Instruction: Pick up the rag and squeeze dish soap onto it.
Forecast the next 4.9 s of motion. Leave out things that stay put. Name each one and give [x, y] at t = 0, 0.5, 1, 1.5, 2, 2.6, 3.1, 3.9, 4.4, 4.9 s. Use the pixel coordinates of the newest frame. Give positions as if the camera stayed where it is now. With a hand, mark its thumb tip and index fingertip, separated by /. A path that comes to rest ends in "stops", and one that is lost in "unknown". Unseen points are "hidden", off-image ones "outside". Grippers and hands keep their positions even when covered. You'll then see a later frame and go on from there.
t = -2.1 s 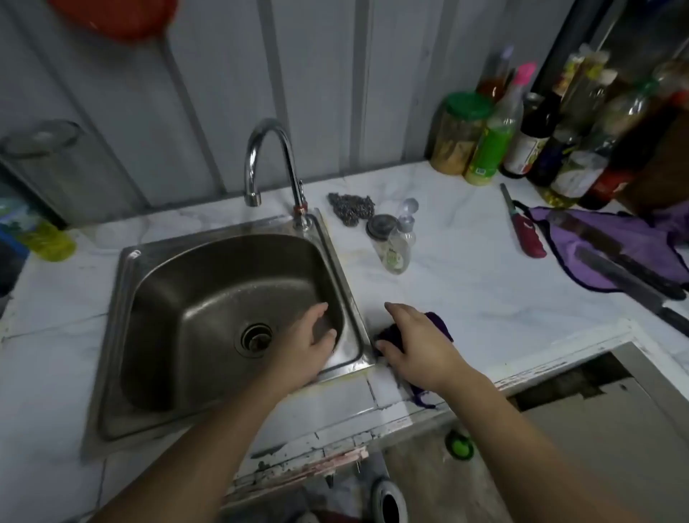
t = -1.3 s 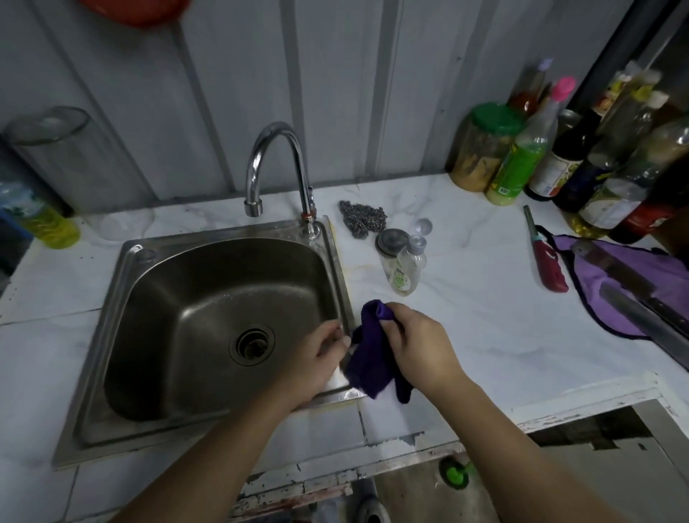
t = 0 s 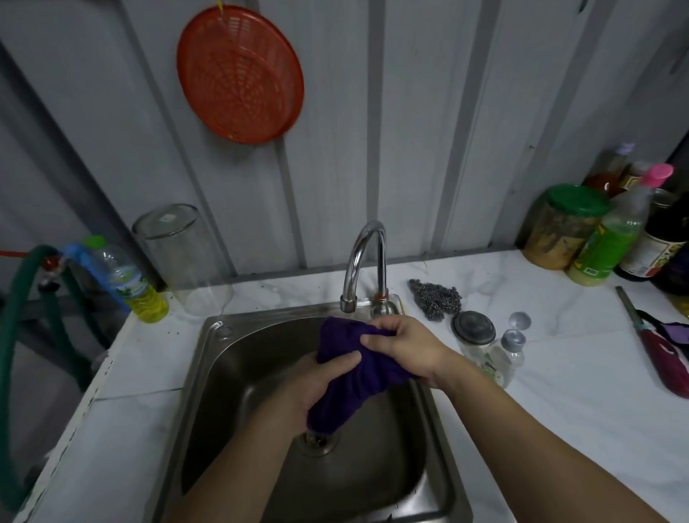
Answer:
dark purple rag: [353, 372] [367, 373] [378, 360] [396, 362] [396, 367] [390, 367] [388, 364] [386, 359] [387, 361] [381, 354]
small clear dish soap bottle: [502, 361] [502, 361] [506, 357] [489, 347] [446, 304] [432, 297] [430, 296] [428, 313] [496, 372] [479, 391]
left hand: [356, 356]/[360, 354] [361, 365]/[368, 357] [373, 352]/[377, 342] [389, 351]/[394, 342] [389, 349]/[394, 340] [382, 347]/[386, 339] [382, 345]/[385, 338] [381, 343]/[384, 335] [383, 345]/[390, 339] [385, 352]/[380, 337]
right hand: [362, 340]/[360, 338] [419, 342]/[419, 357] [489, 369]/[521, 358] [485, 363]/[491, 341] [455, 309]/[434, 298] [438, 306]/[419, 294] [434, 303]/[417, 294] [435, 321]/[422, 297] [483, 376]/[498, 370] [497, 398]/[523, 388]

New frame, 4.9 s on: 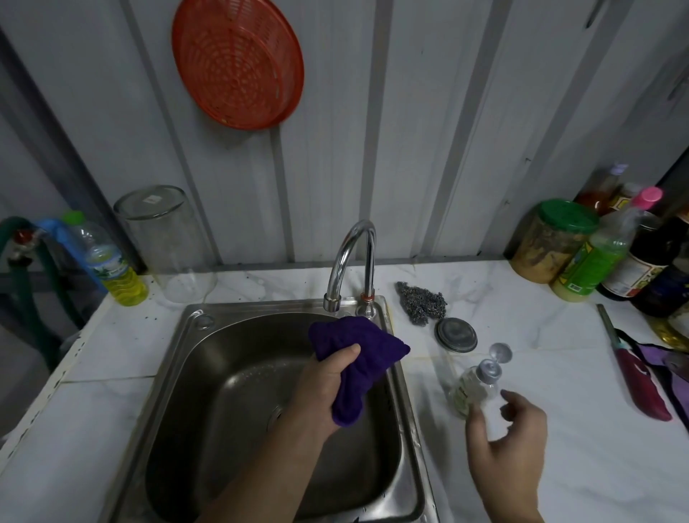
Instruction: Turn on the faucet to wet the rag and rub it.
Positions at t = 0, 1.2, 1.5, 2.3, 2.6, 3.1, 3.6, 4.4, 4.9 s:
dark purple rag: [361, 356] [340, 343] [339, 342] [340, 341] [338, 346] [336, 348] [330, 371] [330, 377] [326, 376]
chrome faucet lever: hidden [378, 272] [379, 272] [382, 277] [377, 272] [395, 279] hidden hidden hidden
left hand: [365, 354]/[362, 338] [336, 334]/[336, 325] [333, 331]/[334, 322] [334, 329]/[336, 321] [332, 334]/[336, 325] [331, 337]/[334, 328] [316, 354]/[330, 365] [323, 351]/[334, 357] [316, 346]/[326, 354]
right hand: [473, 408]/[499, 400] [374, 270]/[364, 274] [378, 270]/[369, 273] [385, 273]/[376, 278] [377, 270]/[369, 277] [378, 285]/[378, 294] [338, 326]/[338, 336] [343, 336]/[333, 353] [330, 341]/[320, 360]

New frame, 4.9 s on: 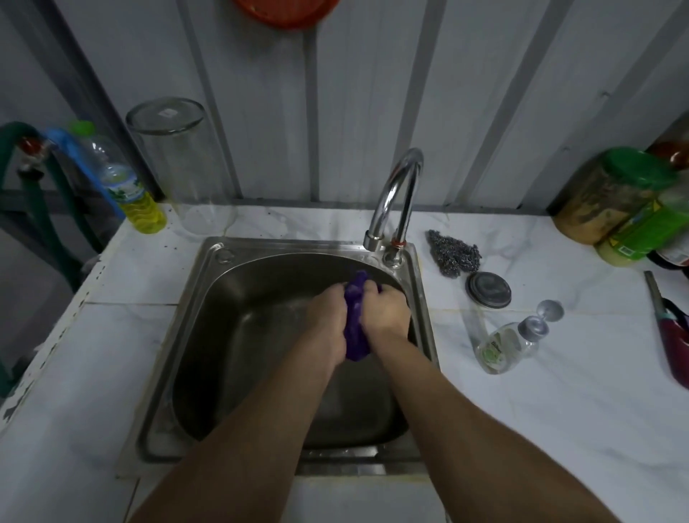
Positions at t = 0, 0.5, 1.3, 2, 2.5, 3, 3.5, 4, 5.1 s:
dark purple rag: [355, 318] [332, 308] [346, 310] [338, 316] [352, 328] [352, 328] [330, 310] [347, 320] [342, 300]
left hand: [346, 287]/[355, 297] [323, 294]/[332, 297] [338, 279]/[340, 281] [331, 281]/[346, 304] [348, 294]/[362, 308] [335, 291]/[346, 299] [322, 281]/[336, 297] [313, 290]/[335, 306] [319, 272]/[345, 290]
right hand: [361, 283]/[350, 302] [340, 303]/[331, 322] [367, 298]/[358, 306] [323, 298]/[330, 334] [365, 271]/[356, 296] [361, 278]/[351, 301] [337, 289]/[328, 318] [377, 254]/[367, 275] [320, 293]/[326, 314]

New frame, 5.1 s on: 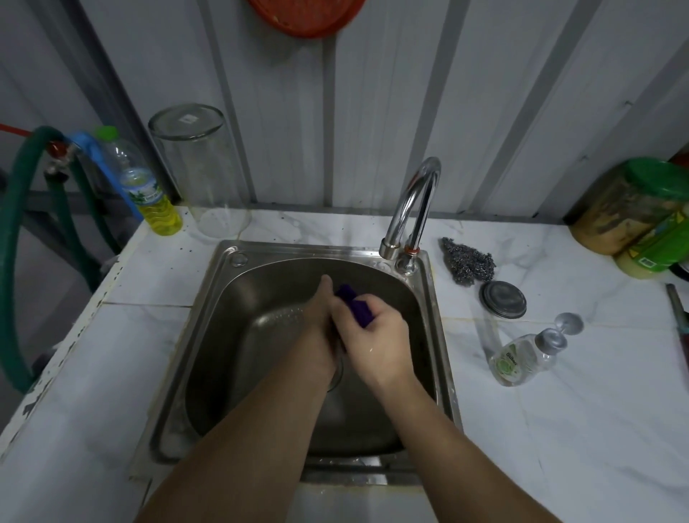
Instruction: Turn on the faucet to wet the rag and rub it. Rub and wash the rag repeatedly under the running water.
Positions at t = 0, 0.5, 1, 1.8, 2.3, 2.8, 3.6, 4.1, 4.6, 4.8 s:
dark purple rag: [355, 307] [347, 314] [350, 339] [347, 316] [350, 331] [376, 305] [388, 323] [388, 299] [393, 295] [396, 292]
left hand: [333, 278]/[358, 296] [332, 299]/[347, 306] [342, 297]/[362, 310] [331, 296]/[351, 307] [343, 299]/[369, 306] [348, 299]/[375, 324] [408, 303]/[400, 297] [391, 282]/[386, 280] [391, 272]/[391, 274] [393, 269]/[396, 270]
right hand: [335, 300]/[340, 321] [347, 305]/[340, 331] [362, 293]/[354, 316] [345, 305]/[338, 330] [368, 285]/[361, 309] [396, 243]/[383, 256] [389, 258]/[392, 280] [431, 217]/[423, 216] [419, 222]/[414, 228] [425, 221]/[417, 230]

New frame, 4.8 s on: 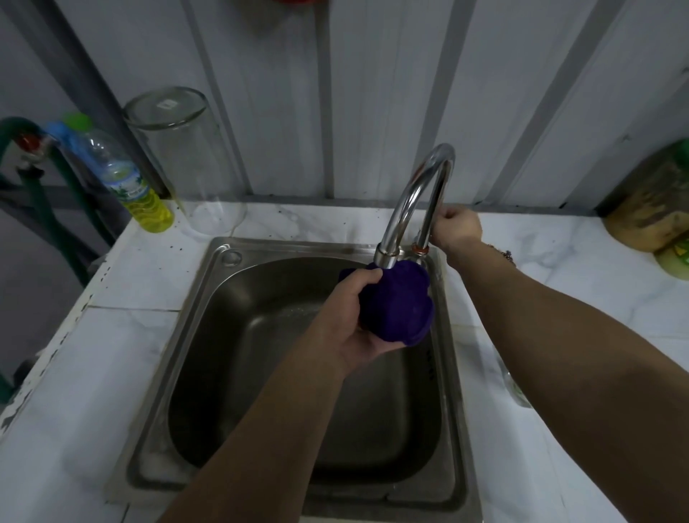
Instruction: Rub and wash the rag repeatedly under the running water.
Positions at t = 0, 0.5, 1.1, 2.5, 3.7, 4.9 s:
dark purple rag: [397, 303] [392, 305] [381, 311] [359, 311] [369, 336] [368, 311]
left hand: [393, 278]/[398, 277] [390, 280]/[397, 276] [385, 291]/[381, 290] [352, 285]/[352, 294] [365, 296]/[385, 302] [328, 294]/[343, 311]
right hand: [435, 216]/[425, 226] [444, 224]/[435, 226] [447, 234]/[441, 240] [358, 324]/[353, 297] [379, 274]/[376, 297] [390, 254]/[370, 277]

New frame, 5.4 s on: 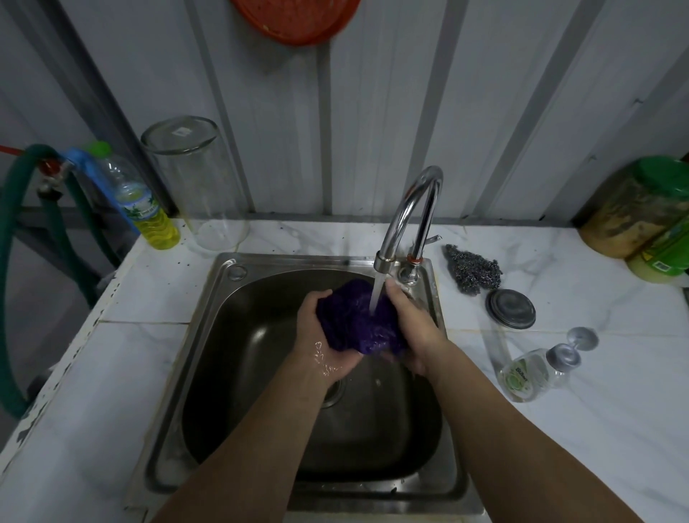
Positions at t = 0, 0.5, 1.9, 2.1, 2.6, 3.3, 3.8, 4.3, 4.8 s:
dark purple rag: [361, 319] [358, 326] [365, 325] [359, 316] [378, 335] [369, 340] [358, 320] [372, 329] [368, 330]
left hand: [342, 293]/[367, 295] [351, 288]/[373, 306] [345, 274]/[365, 295] [352, 290]/[369, 313] [371, 300]/[386, 309] [371, 294]/[388, 304] [362, 282]/[370, 309] [347, 292]/[374, 308] [351, 288]/[383, 329]
right hand: [380, 282]/[373, 299] [354, 293]/[354, 309] [371, 300]/[374, 310] [340, 307]/[346, 324] [393, 292]/[386, 307] [380, 275]/[376, 293] [339, 318]/[350, 338] [400, 273]/[391, 295] [375, 308]/[366, 304]

